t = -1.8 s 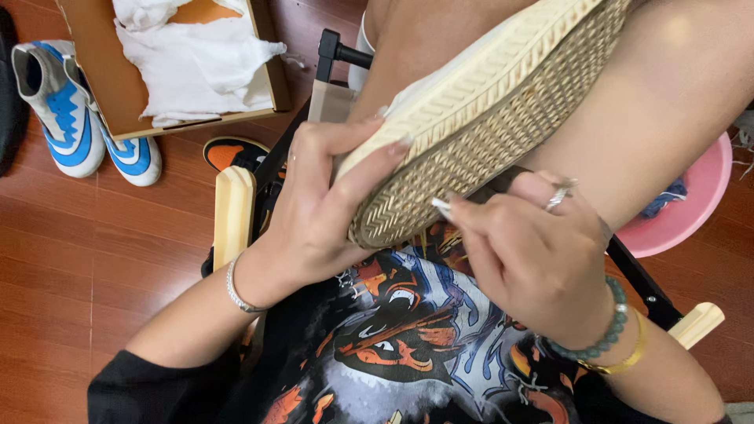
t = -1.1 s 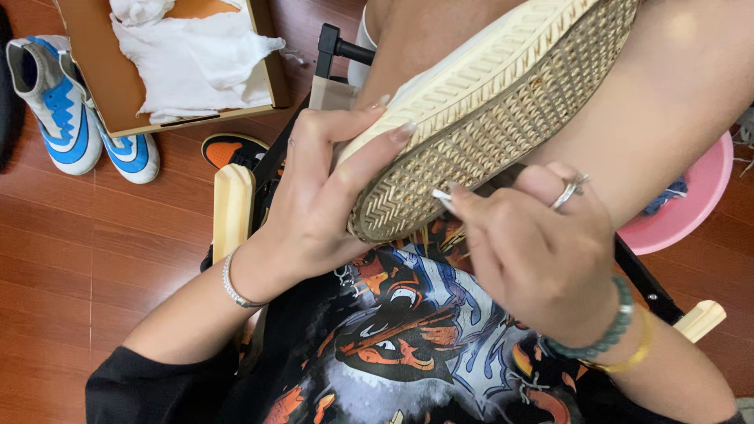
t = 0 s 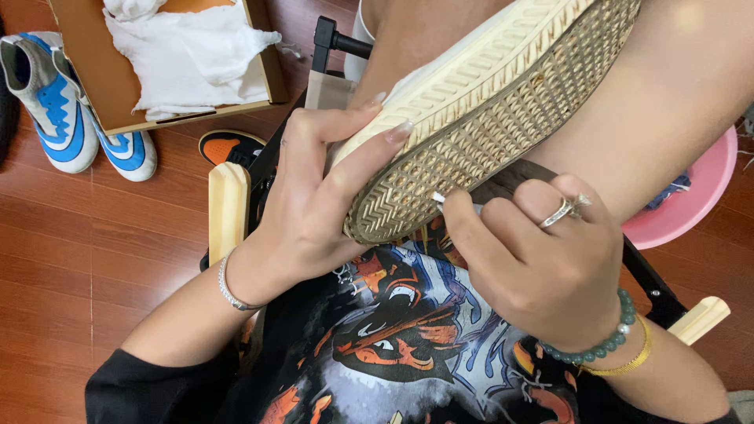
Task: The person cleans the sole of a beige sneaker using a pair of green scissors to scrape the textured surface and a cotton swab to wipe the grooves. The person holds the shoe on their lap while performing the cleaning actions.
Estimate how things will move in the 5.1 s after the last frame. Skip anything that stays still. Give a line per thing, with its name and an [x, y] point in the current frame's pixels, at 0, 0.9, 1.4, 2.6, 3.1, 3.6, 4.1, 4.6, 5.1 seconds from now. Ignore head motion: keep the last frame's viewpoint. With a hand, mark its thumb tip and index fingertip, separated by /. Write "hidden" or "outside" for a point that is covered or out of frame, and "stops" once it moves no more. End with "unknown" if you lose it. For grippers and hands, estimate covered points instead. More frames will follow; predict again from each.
beige sneaker: [495, 106] [493, 109] [493, 104] [470, 95] [466, 95] [466, 96] [461, 94] stops
cotton swab: [444, 201] [486, 193] [461, 184] [457, 158] [479, 165] [445, 159] [441, 162] [443, 161] [470, 152]
left hand: [415, 203]/[399, 130] [420, 202]/[395, 121] [417, 197]/[394, 119] [405, 173]/[395, 111] [409, 169]/[373, 91] [411, 171]/[379, 94] [408, 171]/[384, 95] [406, 171]/[379, 97] [406, 171]/[373, 93]
right hand: [474, 223]/[454, 194] [494, 194]/[508, 187] [471, 186]/[477, 180] [471, 142]/[461, 178] [473, 159]/[483, 158] [446, 160]/[461, 168] [453, 157]/[466, 167] [448, 154]/[467, 167] [461, 144]/[478, 154]

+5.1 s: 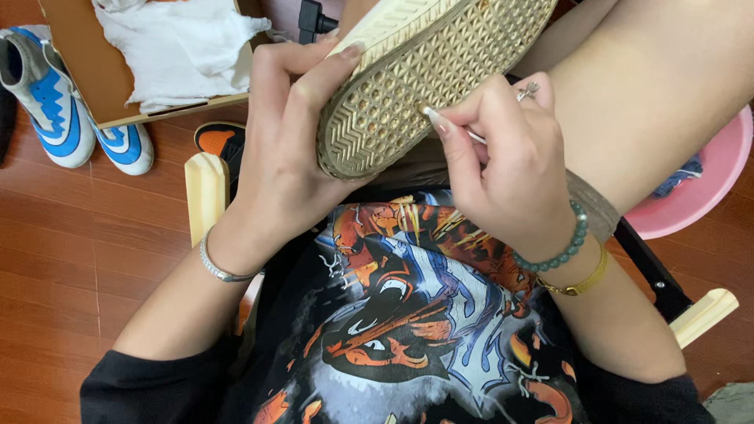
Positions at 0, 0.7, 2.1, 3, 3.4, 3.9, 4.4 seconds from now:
cotton swab: [452, 125] [467, 128] [457, 135] [467, 131] [436, 135] [437, 144] [422, 159]
right hand: [442, 117]/[460, 126] [456, 117]/[476, 127] [448, 125]/[467, 135] [453, 121]/[471, 136] [439, 124]/[452, 140] [432, 139]/[448, 158] [426, 158]/[438, 173]

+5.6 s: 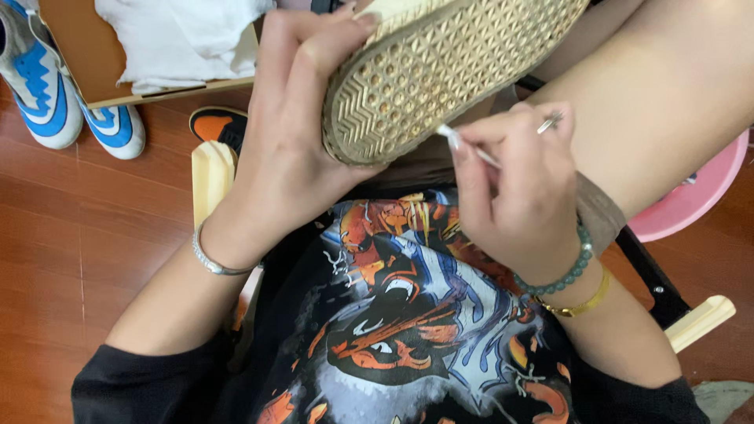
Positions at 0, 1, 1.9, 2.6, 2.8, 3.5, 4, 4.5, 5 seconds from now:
cotton swab: [467, 145] [457, 133] [443, 146] [429, 156] [423, 154] [448, 175] [440, 150] [427, 145] [436, 154]
left hand: [398, 141]/[357, 33] [398, 140]/[364, 41] [397, 142]/[369, 32] [404, 143]/[380, 47] [403, 144]/[379, 45] [403, 141]/[364, 41] [403, 146]/[367, 44] [401, 146]/[374, 46] [405, 145]/[372, 48]
right hand: [462, 138]/[472, 132] [469, 128]/[462, 155] [453, 140]/[451, 167] [436, 161]/[435, 157] [441, 170]/[435, 160] [461, 154]/[459, 174] [446, 145]/[463, 153] [430, 145]/[442, 151] [442, 152]/[451, 149]

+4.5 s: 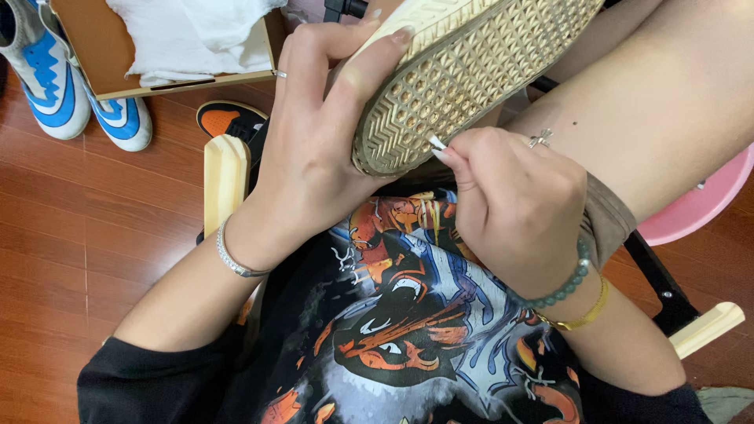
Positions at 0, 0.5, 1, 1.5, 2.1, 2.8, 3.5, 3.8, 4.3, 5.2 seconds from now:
beige sneaker: [477, 59] [474, 58] [476, 55] [480, 56] [488, 46] [488, 47] [491, 54] [495, 56] [497, 62] [501, 67]
cotton swab: [442, 146] [451, 155] [442, 146] [436, 149] [452, 147] [426, 168] [421, 166] [392, 152] [395, 178] [428, 180]
left hand: [414, 146]/[394, 45] [418, 145]/[391, 47] [411, 147]/[394, 42] [414, 143]/[389, 48] [414, 145]/[387, 48] [410, 154]/[390, 48] [417, 163]/[364, 28] [419, 159]/[367, 36] [419, 166]/[375, 41] [425, 174]/[380, 52]
right hand: [445, 146]/[458, 152] [457, 154]/[467, 150] [457, 155]/[458, 154] [450, 168]/[456, 168] [449, 155]/[452, 159] [439, 173]/[446, 174] [425, 168]/[435, 166] [418, 175]/[416, 167] [403, 187]/[409, 188] [438, 190]/[442, 203]

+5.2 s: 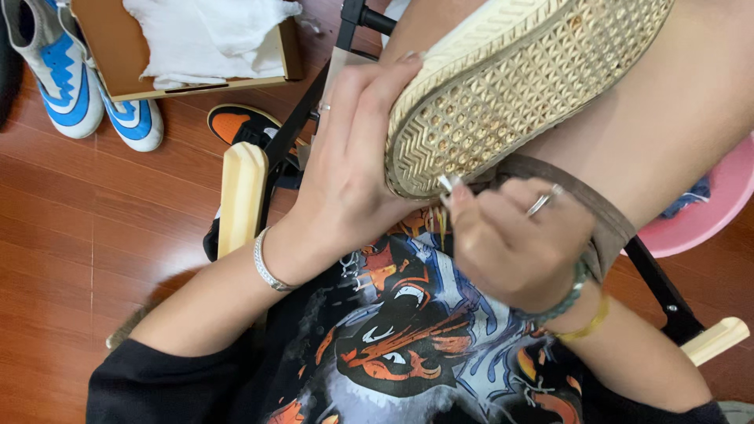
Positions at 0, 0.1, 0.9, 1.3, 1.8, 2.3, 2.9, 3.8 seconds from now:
beige sneaker: [524, 80] [534, 85] [525, 93] [518, 92] [520, 90] [535, 53] hidden outside
cotton swab: [449, 186] [449, 198] [443, 215] [434, 209] [426, 217] [657, 141] outside outside
left hand: [444, 180]/[411, 63] [453, 181]/[414, 70] [463, 172]/[402, 65] [452, 170]/[398, 71] [446, 169]/[409, 78] [441, 196]/[377, 56] outside outside
right hand: [457, 195]/[462, 208] [460, 207]/[462, 210] [450, 213]/[457, 217] [441, 213]/[451, 218] [439, 224]/[443, 224] [663, 151]/[651, 145] outside outside

